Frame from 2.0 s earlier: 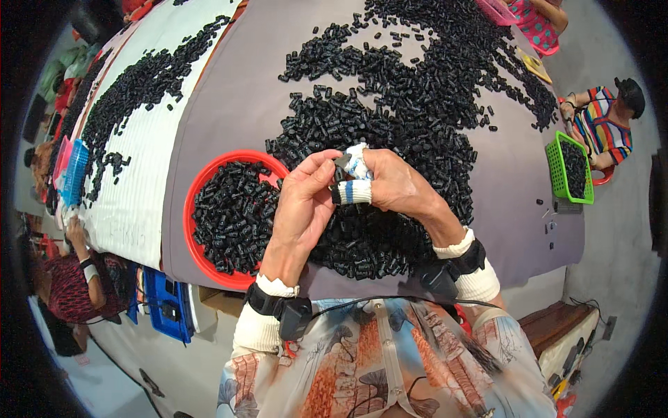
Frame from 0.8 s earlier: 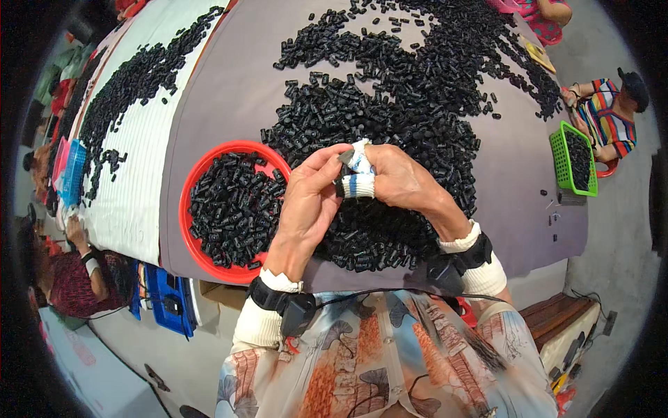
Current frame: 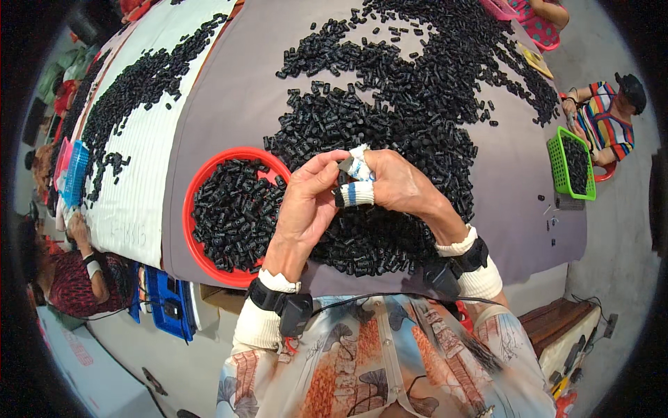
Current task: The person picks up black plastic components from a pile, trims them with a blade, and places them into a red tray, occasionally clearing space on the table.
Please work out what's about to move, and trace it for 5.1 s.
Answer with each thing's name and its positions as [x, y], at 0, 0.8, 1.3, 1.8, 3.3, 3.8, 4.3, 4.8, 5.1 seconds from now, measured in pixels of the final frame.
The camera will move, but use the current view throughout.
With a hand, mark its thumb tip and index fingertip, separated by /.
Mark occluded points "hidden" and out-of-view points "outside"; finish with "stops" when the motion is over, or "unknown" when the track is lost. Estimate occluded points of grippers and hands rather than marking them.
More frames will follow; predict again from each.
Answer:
blade with white and blue wrapped handle: [357, 168] [367, 161] [364, 162] [364, 167] [356, 172] [399, 144] [408, 161] [365, 160] [357, 161]
black plastic component: hidden hidden hidden hidden hidden hidden [346, 179] [338, 163] [334, 170]
left hand: [331, 162]/[344, 153] [336, 163]/[347, 149] [334, 162]/[344, 149] [331, 163]/[344, 153] [328, 165]/[336, 151] [278, 181]/[276, 171] [350, 184]/[347, 171] [323, 155]/[337, 146] [318, 161]/[331, 151]
right hand: [340, 197]/[352, 184] [350, 184]/[358, 185] [346, 186]/[358, 186] [346, 190]/[353, 187] [343, 197]/[354, 187] [396, 161]/[392, 166] [406, 178]/[403, 180] [350, 181]/[350, 175] [339, 188]/[346, 178]

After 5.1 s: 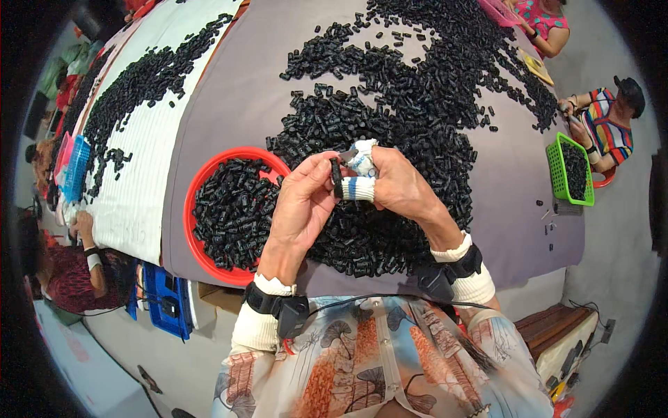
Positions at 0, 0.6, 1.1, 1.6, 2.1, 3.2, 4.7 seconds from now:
blade with white and blue wrapped handle: [359, 162] [360, 161] [357, 167] [358, 169] [359, 166] [354, 164] [341, 171]
black plastic component: [336, 170] [339, 170] [339, 174] [340, 177] [341, 175] [334, 169] [300, 180]
left hand: [320, 162]/[334, 152] [328, 157]/[338, 150] [326, 160]/[341, 153] [328, 161]/[341, 156] [328, 158]/[341, 156] [323, 166]/[334, 156] [291, 168]/[297, 162]

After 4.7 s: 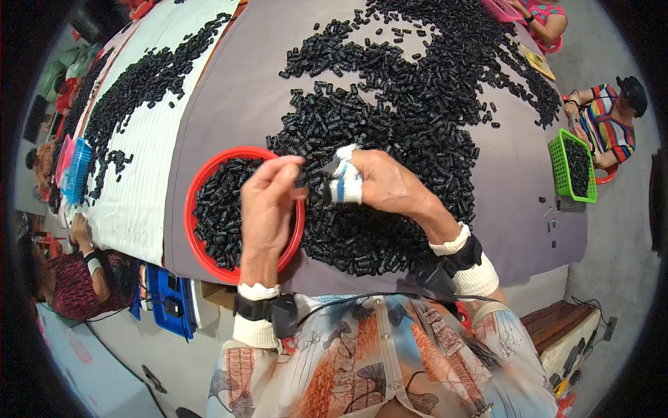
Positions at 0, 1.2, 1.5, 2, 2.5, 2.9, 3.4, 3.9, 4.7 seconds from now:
blade with white and blue wrapped handle: [342, 169] [382, 159] [340, 165] [341, 167] [344, 174] [345, 169] [352, 159] [351, 163] [349, 167]
black plastic component: hidden [337, 160] [315, 168] [322, 176] [326, 183] [326, 176] [333, 169] [330, 170] [332, 177]
left hand: [291, 167]/[298, 160] [331, 156]/[334, 147] [299, 160]/[312, 150] [308, 161]/[322, 154] [319, 163]/[330, 157] [318, 156]/[330, 150] [325, 162]/[333, 147] [318, 165]/[329, 148] [325, 164]/[334, 149]
right hand: [331, 190]/[340, 179] [371, 173]/[372, 178] [324, 185]/[327, 181] [324, 195]/[335, 184] [330, 197]/[339, 186] [333, 194]/[340, 184] [336, 192]/[342, 181] stops

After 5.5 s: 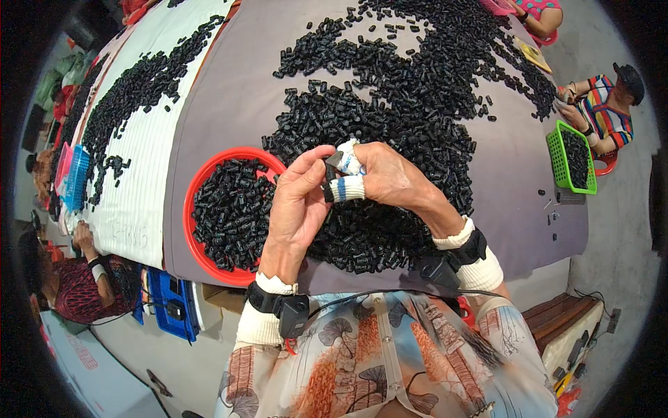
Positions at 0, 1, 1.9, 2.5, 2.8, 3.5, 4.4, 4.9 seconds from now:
blade with white and blue wrapped handle: [347, 162] [340, 158] [412, 148] [395, 140] [384, 133] [397, 156] [375, 152] [370, 150]
black plastic component: [329, 172] [280, 186] hidden hidden hidden hidden hidden hidden
left hand: [317, 162]/[329, 146] [269, 178]/[271, 165] [363, 155]/[353, 156] [395, 187]/[394, 182] [394, 184]/[391, 188] [399, 192]/[398, 187] [376, 141]/[374, 131] [367, 143]/[370, 134]
right hand: [332, 190]/[345, 180] [329, 183]/[336, 176] [410, 164]/[409, 167] [380, 139]/[371, 139] [372, 147]/[358, 139] [396, 139]/[382, 138] [374, 167]/[360, 157] [365, 180]/[355, 176]

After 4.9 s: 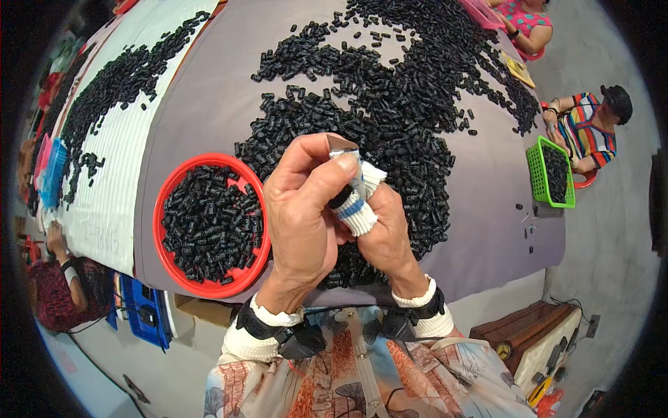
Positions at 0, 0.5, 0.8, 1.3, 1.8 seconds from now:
blade with white and blue wrapped handle: [345, 167] [349, 168] [345, 167] [350, 158] [360, 159]
left hand: [342, 161]/[346, 151] [346, 166]/[350, 159] [345, 164]/[350, 156] [352, 158]/[358, 145] [363, 154]/[367, 147]

